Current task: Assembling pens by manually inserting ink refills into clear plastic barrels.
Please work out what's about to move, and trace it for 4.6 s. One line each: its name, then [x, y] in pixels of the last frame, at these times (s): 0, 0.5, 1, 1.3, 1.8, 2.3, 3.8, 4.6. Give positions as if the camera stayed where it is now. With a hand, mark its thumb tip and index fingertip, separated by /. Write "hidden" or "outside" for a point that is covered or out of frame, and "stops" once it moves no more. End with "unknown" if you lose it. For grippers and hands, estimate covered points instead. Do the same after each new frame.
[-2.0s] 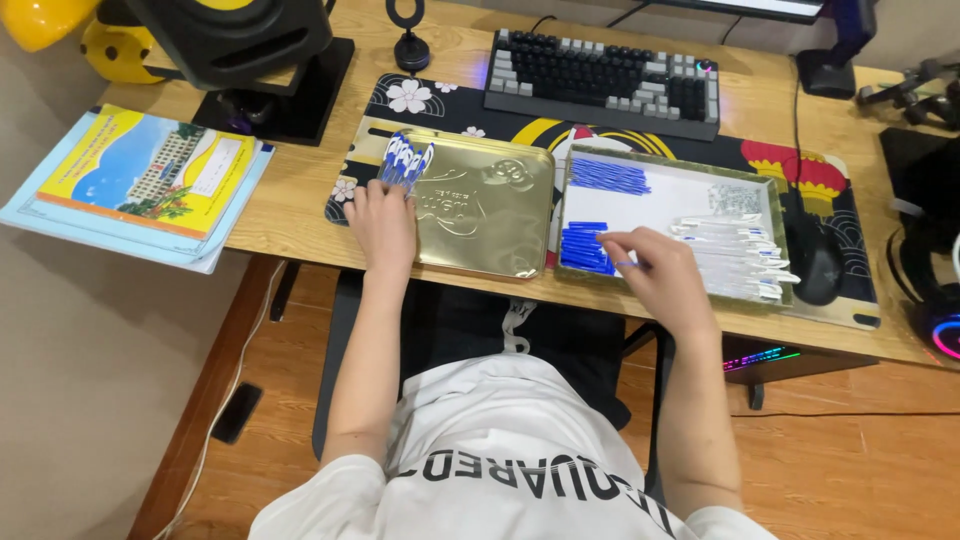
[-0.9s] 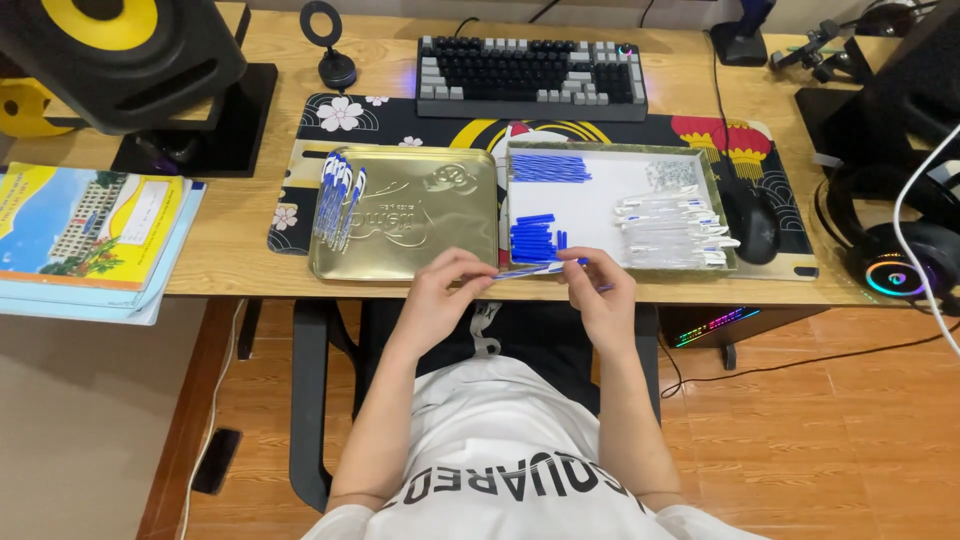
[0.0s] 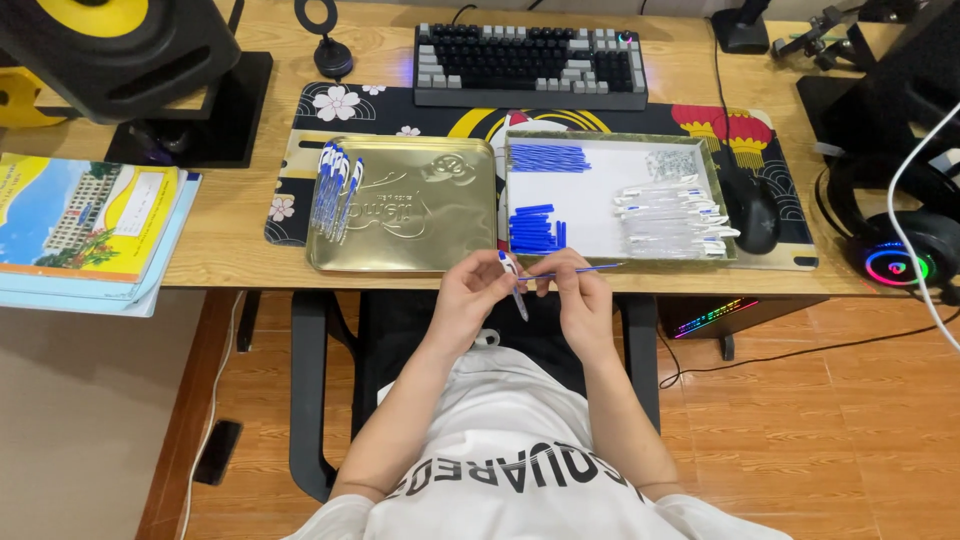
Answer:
clear pen barrel with white clip and blue tip: [514, 283] [511, 288] [509, 281] [497, 264] [499, 267] [496, 266] [516, 272] [511, 289]
thin blue ink refill: [574, 272] [573, 273] [569, 278] [537, 296] [550, 287] [548, 286] [575, 199] [541, 193]
left hand: [519, 276]/[518, 255] [514, 279]/[511, 260] [510, 273]/[507, 254] [496, 261]/[487, 249] [504, 268]/[493, 259] [502, 269]/[488, 259] [515, 273]/[521, 259] [502, 262]/[505, 243]
right hand: [564, 262]/[527, 274] [547, 267]/[522, 278] [540, 269]/[519, 271] [511, 274]/[502, 263] [517, 273]/[505, 268] [513, 276]/[503, 274] [559, 200]/[556, 193] [521, 197]/[522, 199]

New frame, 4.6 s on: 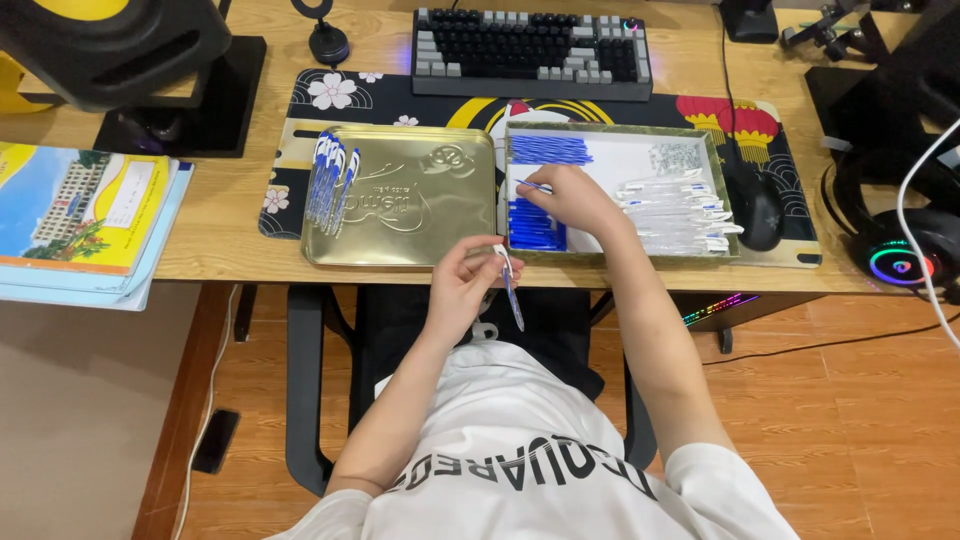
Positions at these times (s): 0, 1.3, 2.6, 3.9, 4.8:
clear pen barrel with white clip and blue tip: [509, 285] [526, 217] [515, 228] [536, 237] hidden
thin blue ink refill: [540, 186] [556, 244] [694, 184] [658, 122] [541, 178]
left hand: [500, 258]/[503, 238] [512, 264]/[516, 256] [511, 262]/[512, 254] [521, 271]/[522, 262] [496, 253]/[494, 226]
right hand: [519, 190]/[521, 192] [522, 237]/[518, 227] [686, 203]/[682, 196] [634, 140]/[637, 126] [528, 183]/[517, 173]

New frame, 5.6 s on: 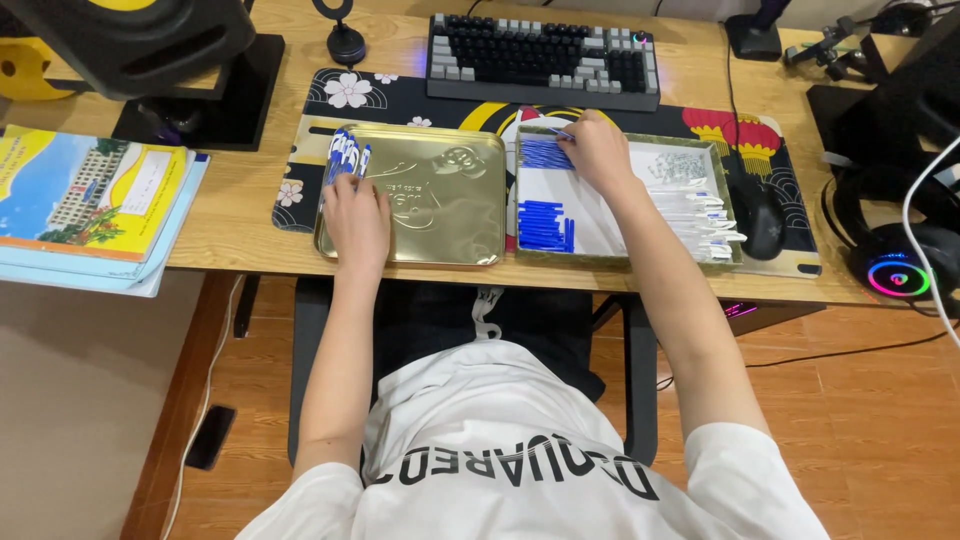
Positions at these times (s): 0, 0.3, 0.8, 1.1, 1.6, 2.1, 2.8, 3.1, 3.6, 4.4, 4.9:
clear pen barrel with white clip and blue tip: [362, 168] [365, 171] [433, 178] [436, 199] [442, 199] [448, 202] [441, 200] [473, 224] [536, 282] [530, 271] [517, 261]
thin blue ink refill: hidden [550, 133] [588, 159] [744, 170] [775, 209] [765, 226] [784, 224] [855, 245] [602, 281] [583, 292] [569, 292]
black wired computer mouse: [759, 218] [759, 218] [759, 218] [759, 218] [766, 205] [781, 204] [784, 209] [787, 220] stops
left hand: [385, 200]/[372, 190] [371, 196]/[361, 178] [431, 202]/[430, 175] [436, 209]/[438, 198] [440, 213]/[445, 201] [446, 215]/[450, 206] [439, 216]/[447, 197] [475, 233]/[486, 218] [534, 275]/[538, 260] [526, 266]/[529, 246] [515, 262]/[516, 246]
right hand: [565, 145]/[562, 137] [561, 144]/[559, 137] [592, 131]/[555, 153] [736, 154]/[696, 155] [745, 215]/[790, 181] [754, 219]/[782, 190] [748, 229]/[823, 184] [838, 224]/[809, 217] [584, 270]/[561, 281] [554, 273]/[540, 270] [541, 272]/[527, 267]

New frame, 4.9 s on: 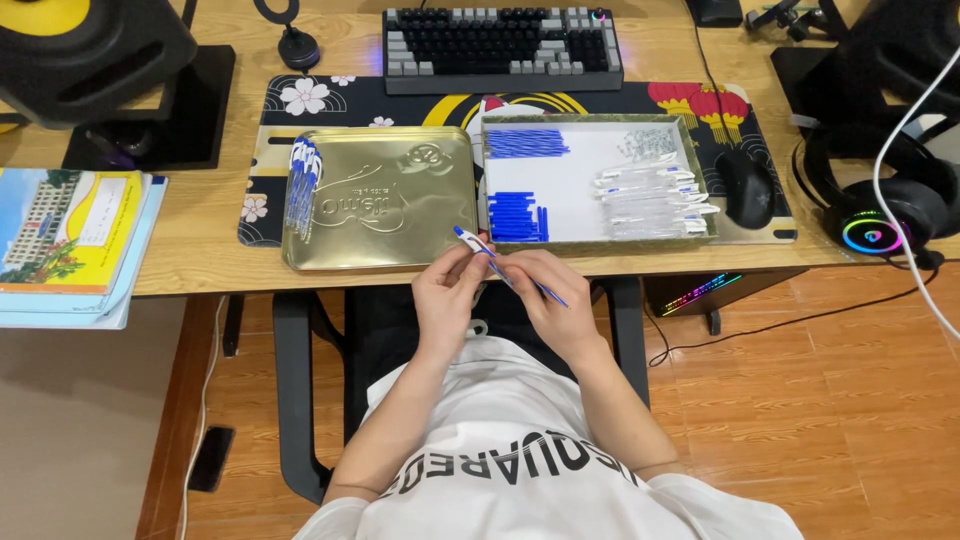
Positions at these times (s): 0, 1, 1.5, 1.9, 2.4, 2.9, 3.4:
clear pen barrel with white clip and blue tip: [485, 255] [484, 264] [494, 269] [494, 267] [488, 265] [490, 272] [516, 274]
thin blue ink refill: [537, 282] [782, 177] [753, 164] [742, 158] [747, 169] [809, 179] [572, 261]
black wired computer mouse: [746, 189] [740, 181] [721, 166] [714, 158] [718, 166] [730, 186] [730, 186]
left hand: [485, 255]/[485, 240] [487, 258]/[484, 245] [497, 261]/[497, 247] [497, 259]/[493, 240] [491, 257]/[488, 238] [505, 261]/[499, 243] [520, 279]/[530, 269]
right hand: [507, 265]/[492, 261] [747, 175]/[763, 159] [716, 178]/[736, 148] [706, 179]/[720, 149] [711, 185]/[728, 157] [800, 168]/[801, 156] [560, 263]/[541, 249]

